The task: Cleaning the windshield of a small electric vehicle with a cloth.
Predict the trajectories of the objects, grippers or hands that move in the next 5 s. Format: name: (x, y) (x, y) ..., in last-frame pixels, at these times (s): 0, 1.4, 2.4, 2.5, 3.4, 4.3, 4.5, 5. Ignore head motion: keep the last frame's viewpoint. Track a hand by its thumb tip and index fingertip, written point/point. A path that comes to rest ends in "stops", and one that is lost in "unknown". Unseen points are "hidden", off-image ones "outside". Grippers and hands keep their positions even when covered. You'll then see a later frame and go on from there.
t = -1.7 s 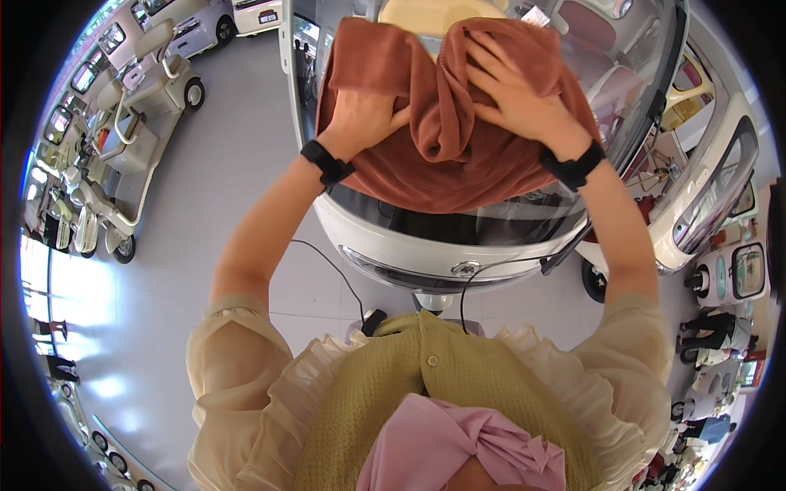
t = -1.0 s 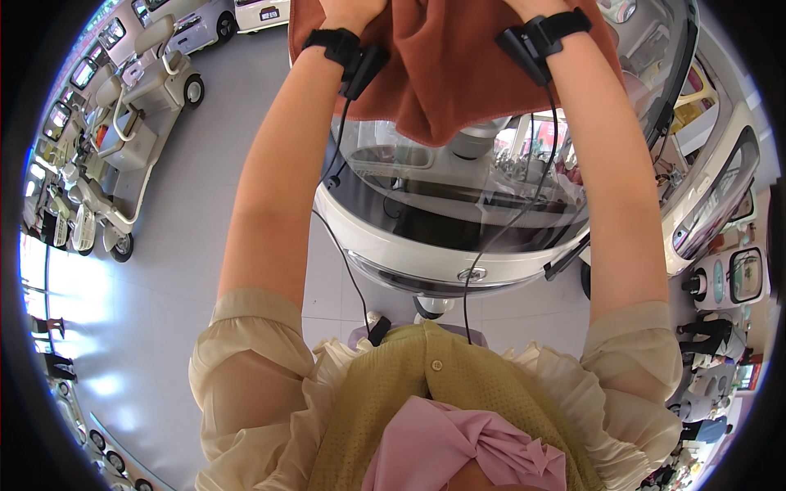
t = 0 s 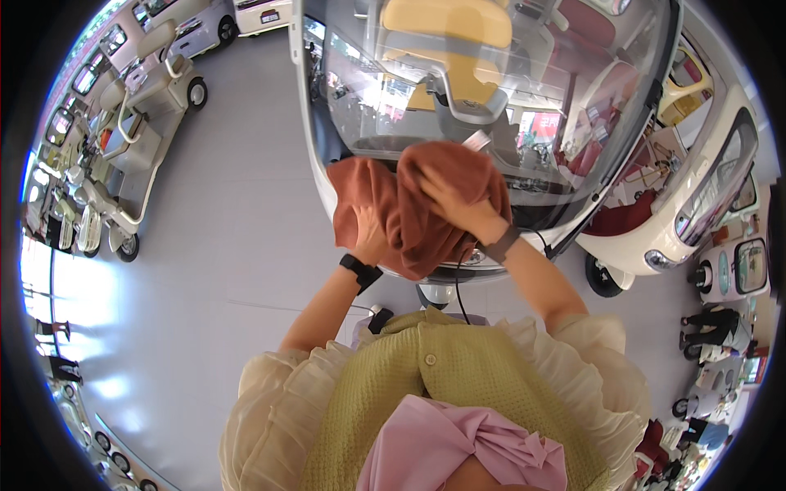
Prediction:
rust-brown cleaning cloth: (418, 209) (533, 168) (543, 162) (543, 163) (524, 178) (537, 170) (518, 185) (544, 179)
left hand: (405, 210)/(385, 177) (532, 162)/(530, 128) (528, 163)/(527, 136) (529, 163)/(527, 136) (526, 164)/(525, 138) (528, 163)/(528, 134) (527, 164)/(525, 134) (534, 164)/(530, 138)
right hand: (426, 198)/(414, 173) (606, 138)/(625, 128) (616, 107)/(642, 103) (614, 109)/(641, 106) (608, 182)/(613, 187) (595, 132)/(618, 125) (558, 193)/(579, 188) (613, 156)/(635, 157)

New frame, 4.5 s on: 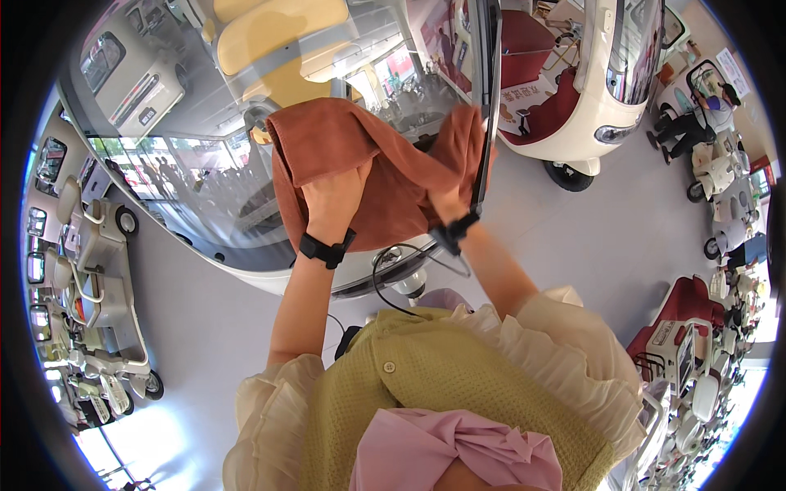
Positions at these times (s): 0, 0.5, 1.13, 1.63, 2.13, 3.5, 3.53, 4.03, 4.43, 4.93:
rust-brown cleaning cloth: (381, 172) (401, 150) (395, 229) (318, 167) (337, 242) (188, 130) (186, 131) (198, 191) (174, 110) (180, 143)
left hand: (369, 149)/(346, 123) (377, 144)/(356, 122) (370, 233)/(355, 202) (269, 188)/(245, 181) (308, 245)/(277, 224) (125, 108)/(109, 96) (125, 111)/(110, 100) (175, 184)/(158, 149) (108, 56)/(104, 47) (132, 110)/(125, 84)
right hand: (440, 146)/(460, 125) (475, 70)/(503, 54) (412, 231)/(420, 202) (328, 132)/(338, 90) (353, 221)/(324, 209) (154, 31)/outside (150, 41)/(143, 9) (217, 178)/(187, 150) unknown

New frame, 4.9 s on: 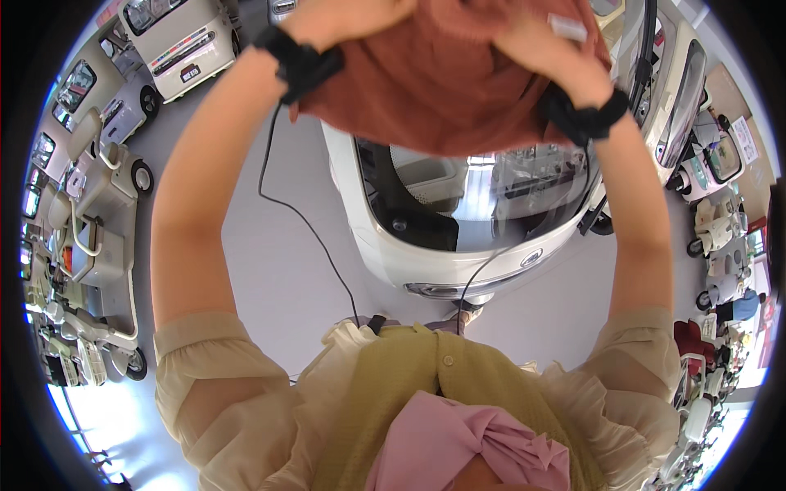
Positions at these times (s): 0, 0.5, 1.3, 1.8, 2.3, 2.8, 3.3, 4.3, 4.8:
rust-brown cleaning cloth: (442, 76) (436, 201) (437, 228) (428, 180) (431, 207) (442, 192) (471, 246) (475, 167) (468, 65)
left hand: outside (409, 194)/(407, 154) (399, 220)/(387, 192) (389, 155)/(380, 135) (377, 205)/(367, 193) (414, 187)/(403, 171) (458, 246)/(463, 217) (456, 156)/(453, 124) outside
right hand: (470, 6)/outside (461, 220)/(460, 186) (459, 221)/(463, 205) (473, 181)/(483, 155) (427, 216)/(429, 183) (482, 176)/(487, 145) (507, 218)/(518, 202) (477, 161)/(483, 123) outside

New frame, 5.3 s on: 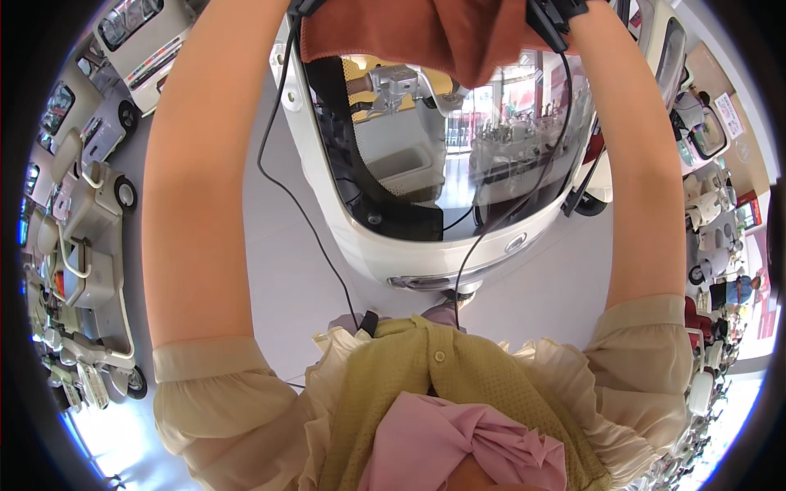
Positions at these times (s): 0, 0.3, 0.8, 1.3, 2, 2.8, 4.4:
rust-brown cleaning cloth: (430, 32) (431, 70) (449, 159) (435, 249) (453, 118) (439, 235) (441, 60)
right hand: outside outside (489, 131)/(512, 97) (435, 259)/(439, 234) (511, 29)/outside (439, 229)/(452, 200) outside

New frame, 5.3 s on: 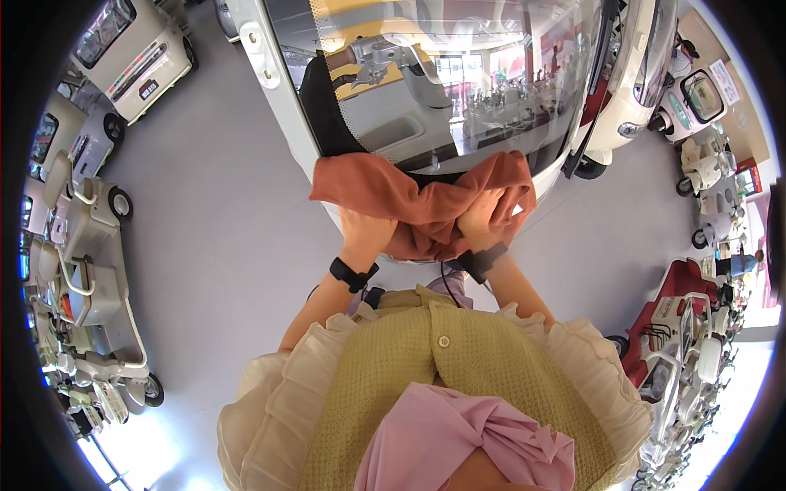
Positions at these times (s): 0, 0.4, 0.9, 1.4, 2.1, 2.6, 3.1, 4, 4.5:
rust-brown cleaning cloth: (427, 206) (436, 212) (422, 80) (394, 48) (405, 179) (427, 222) (466, 112) (484, 188) (457, 224)
left hand: (397, 205)/(387, 185) (429, 225)/(422, 191) (400, 10)/outside outside (389, 196)/(378, 163) (404, 244)/(402, 219) (460, 120)/(448, 86) (482, 175)/(490, 145) (420, 235)/(429, 215)
right hand: (464, 184)/(484, 159) (429, 214)/(439, 175) outside unknown

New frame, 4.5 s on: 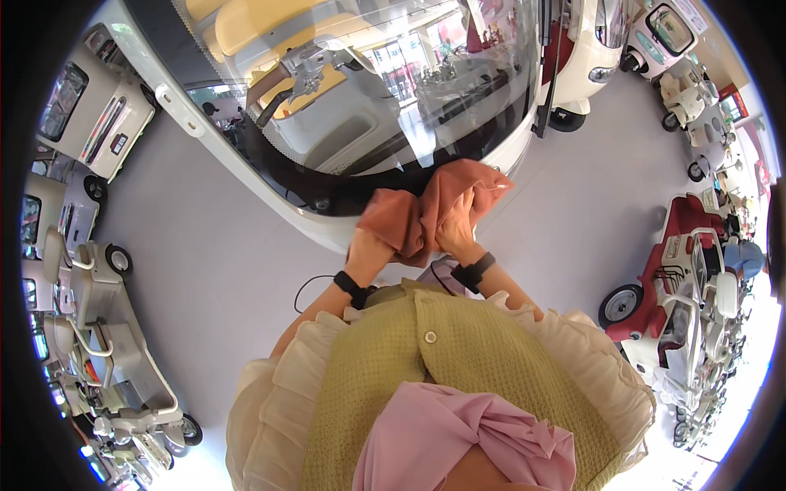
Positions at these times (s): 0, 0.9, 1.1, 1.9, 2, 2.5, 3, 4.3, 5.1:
rust-brown cleaning cloth: (430, 211) (329, 32) (312, 43) (369, 177) (376, 200) (324, 127) (289, 124) (445, 187) (424, 238)

